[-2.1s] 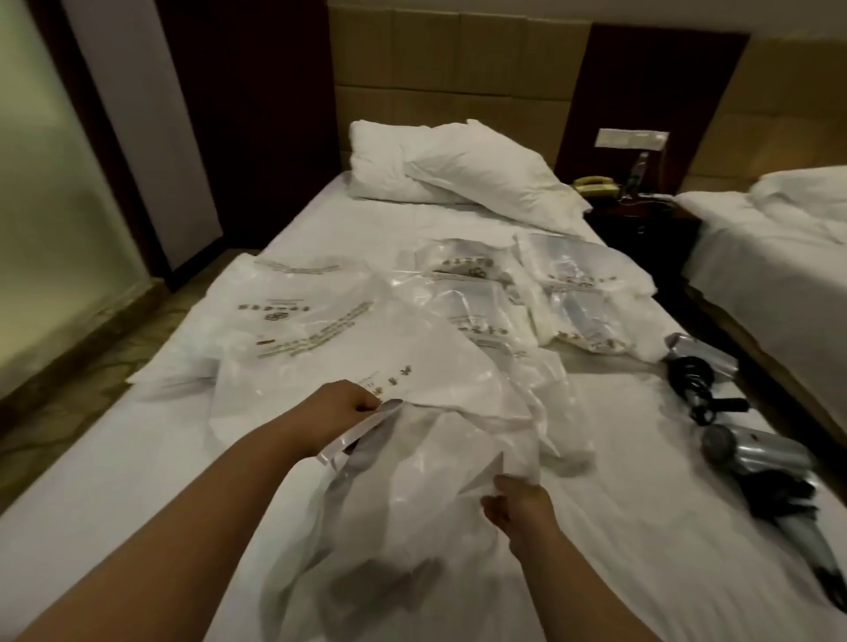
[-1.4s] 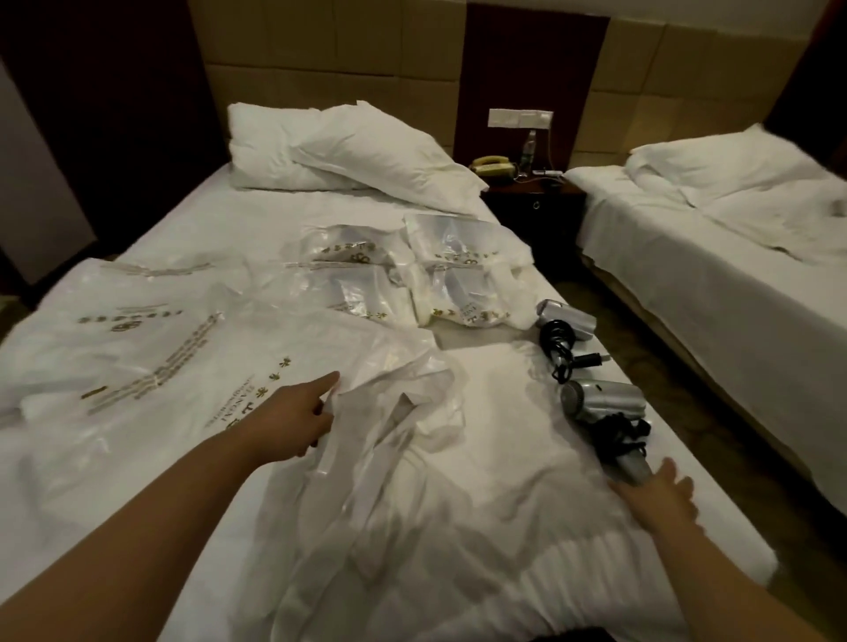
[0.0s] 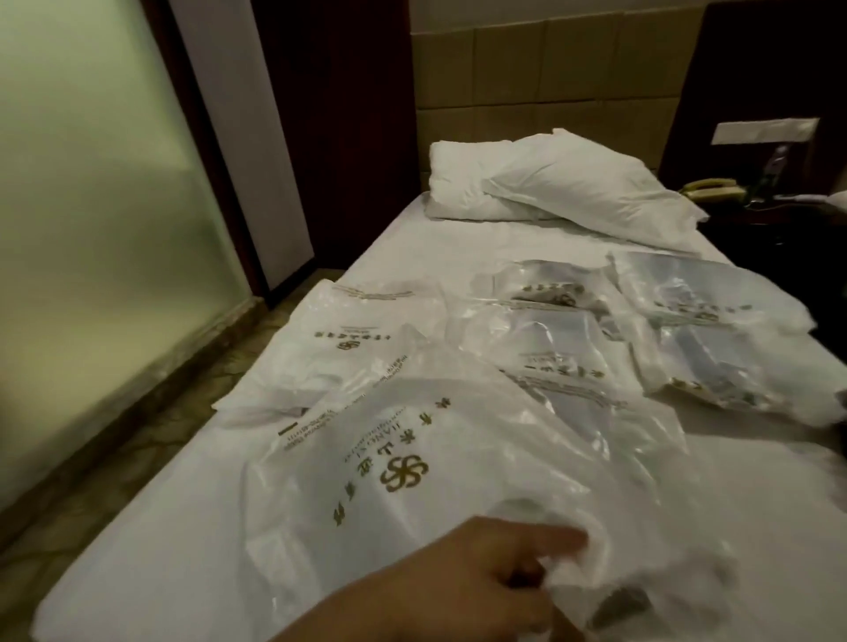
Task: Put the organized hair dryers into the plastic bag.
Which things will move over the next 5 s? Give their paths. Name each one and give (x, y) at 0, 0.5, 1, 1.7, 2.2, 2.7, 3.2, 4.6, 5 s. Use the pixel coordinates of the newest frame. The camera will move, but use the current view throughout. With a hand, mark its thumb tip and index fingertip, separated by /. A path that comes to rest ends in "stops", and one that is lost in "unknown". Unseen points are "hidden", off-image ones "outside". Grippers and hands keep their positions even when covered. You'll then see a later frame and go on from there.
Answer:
white plastic bag with gold print: (443, 483) (443, 503) (442, 519) (436, 521) (423, 525) (372, 425) (395, 524) hidden hidden

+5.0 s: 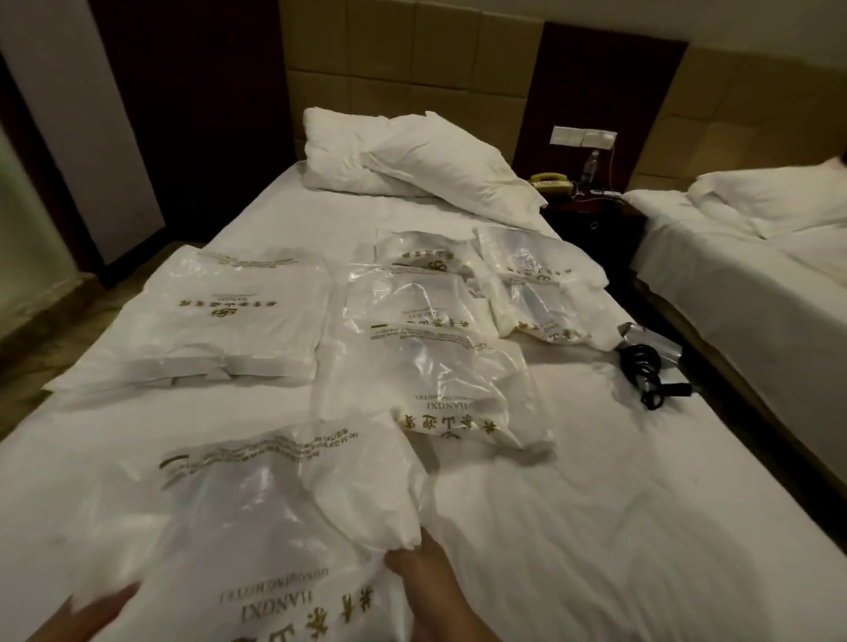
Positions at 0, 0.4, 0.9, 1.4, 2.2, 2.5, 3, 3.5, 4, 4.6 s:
silver hair dryer with black cord: (644, 361) (644, 361) (644, 361) (644, 361) (701, 419) (726, 509) (660, 487) (592, 465) stops
white plastic bag with gold print: hidden hidden (530, 396) (513, 417) (519, 409) (524, 395) (566, 380) stops
white plastic bag with gold print: (212, 318) (212, 318) (212, 318) (212, 318) (212, 318) (212, 318) (212, 318) (212, 318) (220, 316) (206, 381)

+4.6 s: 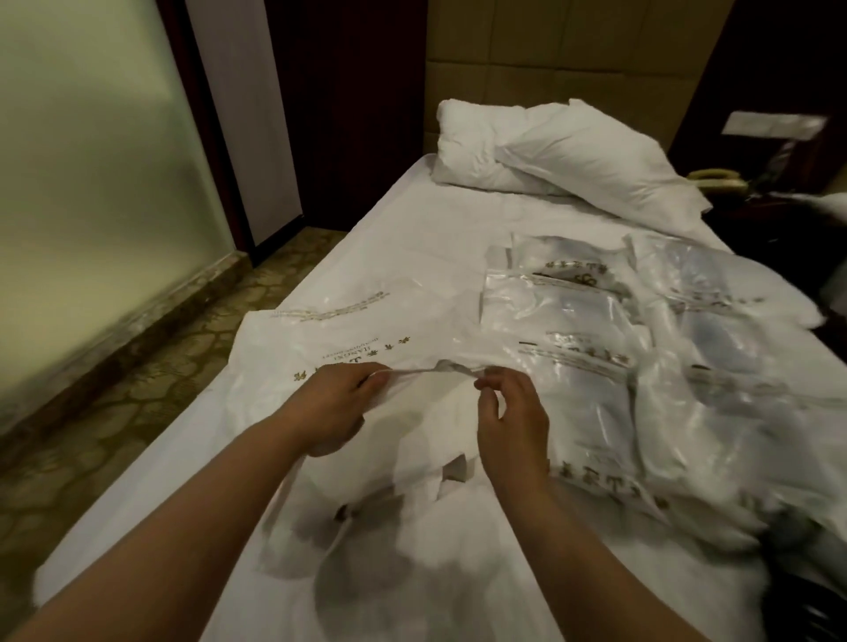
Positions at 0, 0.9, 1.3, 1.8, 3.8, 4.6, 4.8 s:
silver hair dryer with black cord: (807, 576) (807, 576) (802, 593) (808, 607) hidden hidden hidden
white plastic bag with gold print: (364, 397) (447, 543) (471, 533) (463, 528) (458, 530) (431, 522) (431, 522)
left hand: (381, 367)/(393, 385) (573, 488)/(549, 485) (567, 511)/(546, 518) (562, 507)/(548, 519) (491, 536)/(473, 485) (339, 560)/(259, 584) (318, 564)/(270, 613)
right hand: (489, 389)/(475, 381) (665, 628)/(653, 598) outside outside outside/(693, 633) (559, 497)/(591, 447) (527, 487)/(553, 472)

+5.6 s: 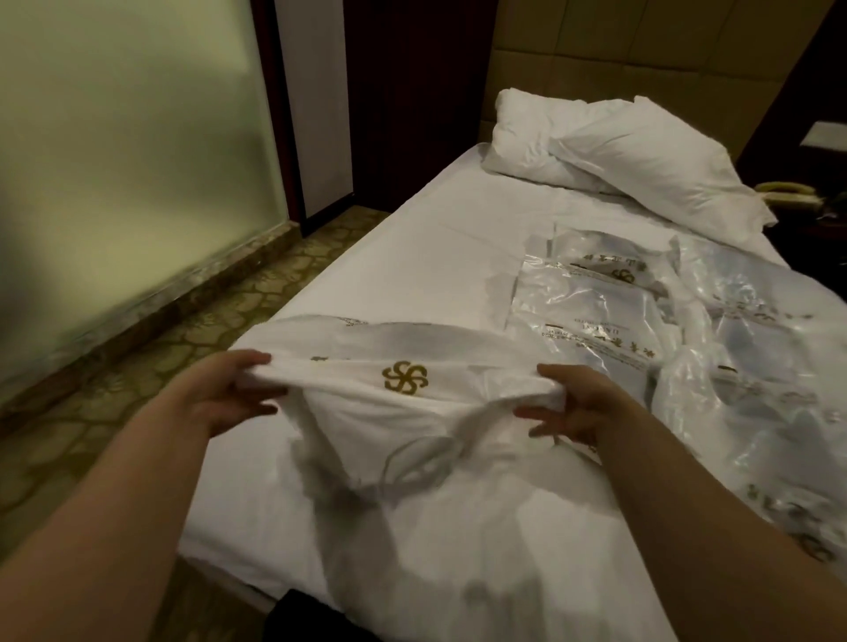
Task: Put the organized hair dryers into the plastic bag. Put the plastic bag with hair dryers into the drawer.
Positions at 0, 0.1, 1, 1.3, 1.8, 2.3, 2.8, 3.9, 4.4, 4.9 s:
white plastic bag with gold print: (404, 384) (402, 369) (395, 437) (386, 440) (391, 448) (396, 444) (397, 443) (342, 455) (288, 285) outside
left hand: (275, 366)/(273, 360) (273, 349)/(275, 329) (340, 395)/(309, 348) (368, 425)/(357, 384) (372, 433)/(361, 408) (367, 433)/(331, 394) (352, 419)/(268, 411) (282, 473)/(311, 413) (242, 306)/(252, 251) outside
right hand: (527, 376)/(527, 382) (528, 366)/(529, 366) (443, 419)/(451, 377) (399, 432)/(415, 385) (406, 430)/(430, 399) (426, 439)/(458, 394) (461, 440)/(544, 460) unknown

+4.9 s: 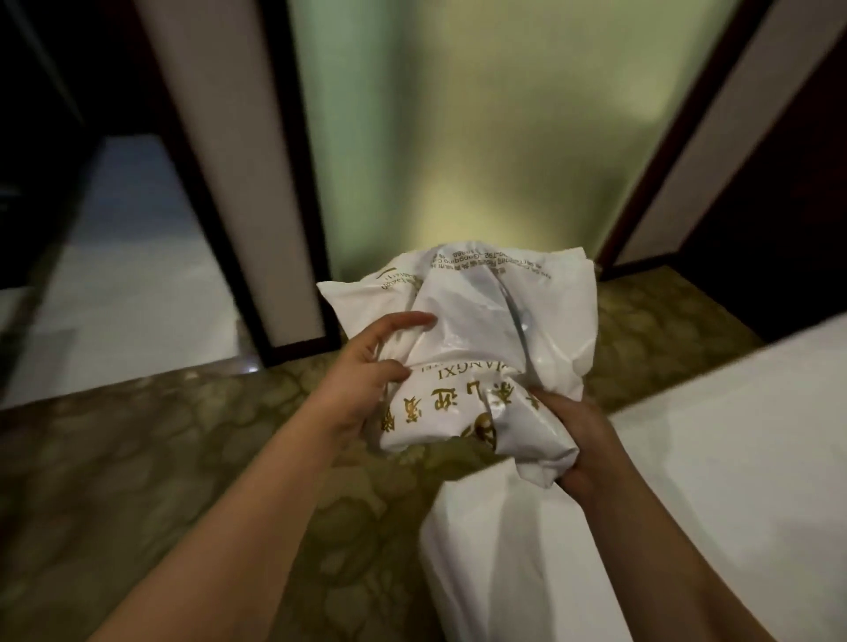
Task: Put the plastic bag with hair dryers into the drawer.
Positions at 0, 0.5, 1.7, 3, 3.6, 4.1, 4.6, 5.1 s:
white plastic bag with gold print: (474, 351) outside hidden hidden hidden hidden hidden hidden
left hand: (410, 376)/(436, 319) outside unknown
right hand: (518, 385)/(509, 372) (53, 242)/(56, 234) unknown

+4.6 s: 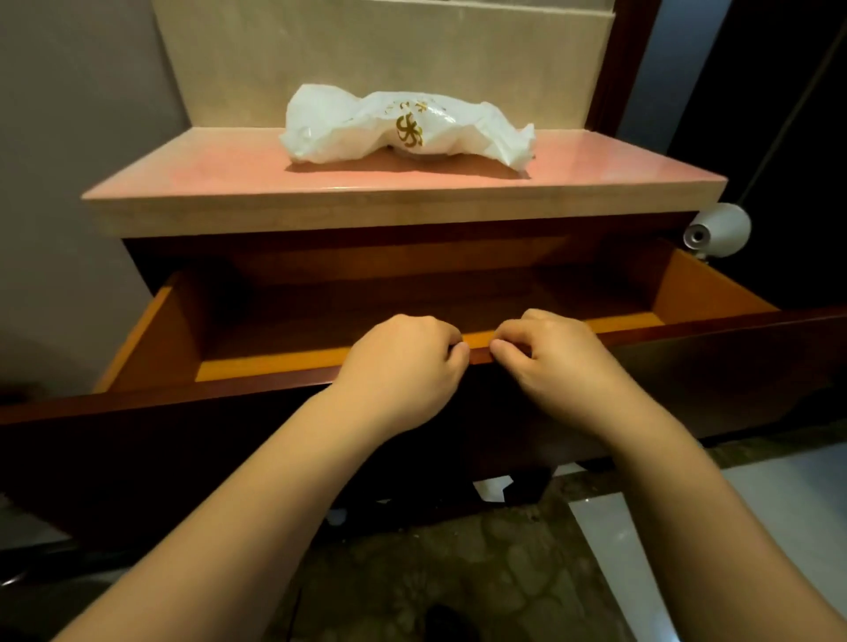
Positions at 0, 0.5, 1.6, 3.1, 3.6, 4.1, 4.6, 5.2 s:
white plastic bag with gold print: (408, 128) (408, 128) (400, 147) (301, 359) (280, 351) (291, 350) (316, 344) (316, 344)
left hand: (472, 331)/(467, 350) (478, 374)/(471, 400) (376, 121)/(325, 124) (247, 349)/(239, 301) (290, 342)/(240, 312) (280, 343)/(247, 308) (353, 313)/(345, 313) (327, 329)/(318, 365)
right hand: (485, 331)/(479, 347) (473, 352)/(470, 375) (451, 155)/(468, 117) (353, 349)/(343, 303) (315, 332)/(319, 318) (312, 330)/(327, 327) (348, 328)/(349, 314) (325, 364)/(329, 355)

